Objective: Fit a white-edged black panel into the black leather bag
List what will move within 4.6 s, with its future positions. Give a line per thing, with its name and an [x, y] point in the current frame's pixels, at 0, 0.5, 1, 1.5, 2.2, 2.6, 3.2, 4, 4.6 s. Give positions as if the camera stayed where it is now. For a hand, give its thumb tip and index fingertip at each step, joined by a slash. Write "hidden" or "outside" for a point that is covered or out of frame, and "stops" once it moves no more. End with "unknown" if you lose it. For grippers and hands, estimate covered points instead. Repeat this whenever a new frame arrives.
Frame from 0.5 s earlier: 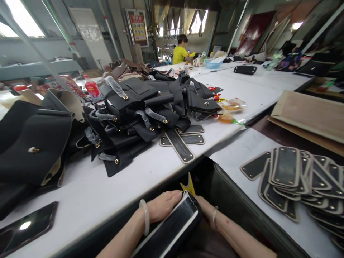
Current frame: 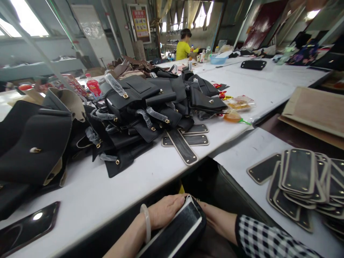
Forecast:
yellow forked scraper tool: [182, 191] [198, 185] [205, 188] [195, 190] [198, 192] [198, 195] [200, 215] [208, 196] [198, 193]
black leather bag: [178, 237] [176, 245] [178, 236] [182, 230] [184, 232] [183, 232] [180, 239] [175, 239] outside
white-edged black panel: [175, 231] [172, 238] [174, 230] [179, 225] [181, 227] [181, 226] [178, 235] [170, 230] [161, 249]
left hand: [187, 196]/[198, 199] [189, 198]/[196, 202] [184, 197]/[177, 177] [185, 199]/[187, 182] [187, 199]/[193, 189] [188, 197]/[193, 188] [189, 199]/[194, 198] [191, 198]/[193, 199] [159, 201]/[164, 196]
right hand: [203, 213]/[189, 212] [195, 188]/[196, 200] [197, 184]/[206, 189] [184, 181]/[193, 180] [184, 183]/[194, 181] [185, 184]/[195, 184] [189, 196]/[198, 201] [203, 186]/[217, 196] [191, 184]/[200, 185]

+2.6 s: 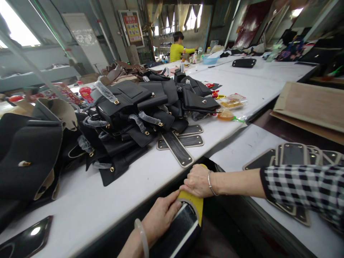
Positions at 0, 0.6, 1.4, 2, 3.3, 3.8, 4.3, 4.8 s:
yellow forked scraper tool: [194, 198] [196, 219] [204, 198] [194, 196] [137, 240] [122, 254] outside outside
black leather bag: [178, 239] [175, 247] [171, 247] outside hidden [172, 243] [163, 242] [153, 242]
white-edged black panel: [176, 233] [174, 242] [166, 238] outside hidden [171, 240] [163, 246] [154, 253]
left hand: [183, 202]/[188, 191] [183, 204]/[189, 201] [186, 202]/[189, 203] [153, 208]/[159, 202] unknown
right hand: [180, 188]/[191, 186] [184, 200]/[195, 204] [198, 188]/[212, 197] [186, 187]/[196, 188] [124, 243]/[137, 225] outside/[121, 238] outside/[109, 254] outside

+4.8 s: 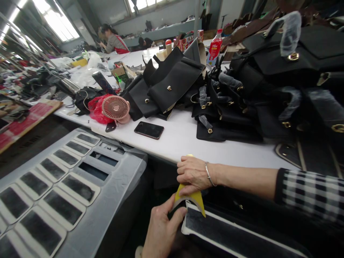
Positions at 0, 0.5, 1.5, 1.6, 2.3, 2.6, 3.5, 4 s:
yellow forked scraper tool: [190, 195] [193, 195] [198, 204] [201, 209] [214, 195] [206, 187] [215, 207] [213, 208]
black leather bag: [242, 229] [241, 228] [243, 244] [244, 250] [241, 253] [242, 251] [225, 249] [222, 249]
white-edged black panel: [239, 238] [239, 235] [243, 247] [245, 251] [240, 245] [242, 244] [223, 237] [223, 236]
left hand: [185, 207]/[186, 199] [184, 209]/[185, 212] [184, 210]/[188, 208] [185, 212]/[191, 206] [188, 203]/[192, 194] [187, 201]/[193, 194] [186, 201]/[192, 196] [185, 202]/[194, 197]
right hand: [179, 196]/[187, 183] [179, 198]/[186, 184] [182, 196]/[193, 191] [183, 197]/[195, 194] [210, 191]/[223, 194] [201, 186]/[214, 186] [208, 214]/[205, 218] [207, 214]/[206, 224]

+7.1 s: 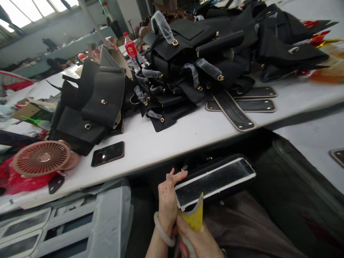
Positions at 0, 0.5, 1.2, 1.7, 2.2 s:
yellow forked scraper tool: hidden hidden [220, 184] [210, 125] [219, 126]
black leather bag: [214, 183] [217, 176] [215, 188] [208, 189] [207, 187]
white-edged black panel: [215, 183] [217, 179] [215, 185] [208, 186] [207, 185]
left hand: [169, 174]/[187, 174] [172, 172]/[187, 177] [157, 187]/[166, 176] [172, 200]/[169, 183] unknown

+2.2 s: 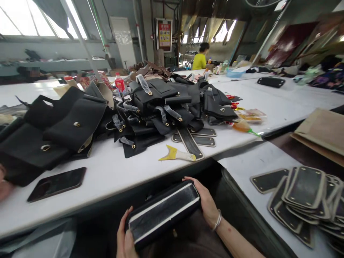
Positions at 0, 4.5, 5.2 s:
black leather bag: [163, 214] [164, 206] [165, 198]
black base panel with four white corner tabs: hidden [165, 229] [169, 218]
right hand: [196, 179]/[186, 178] [201, 205]/[204, 213] [199, 199]/[204, 208]

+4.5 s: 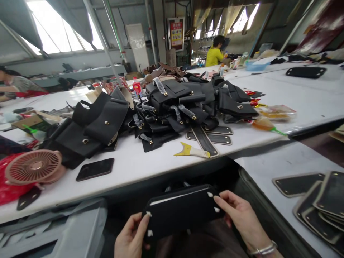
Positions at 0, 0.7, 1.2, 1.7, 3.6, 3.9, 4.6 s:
black leather bag: [180, 195] [180, 188] [179, 188] [178, 189] [180, 188] [180, 188] [177, 191]
black base panel with four white corner tabs: [182, 214] [184, 205] [182, 205] [181, 206] [184, 205] [184, 206] [179, 207]
right hand: [214, 196]/[217, 205] [213, 192]/[219, 202] stops

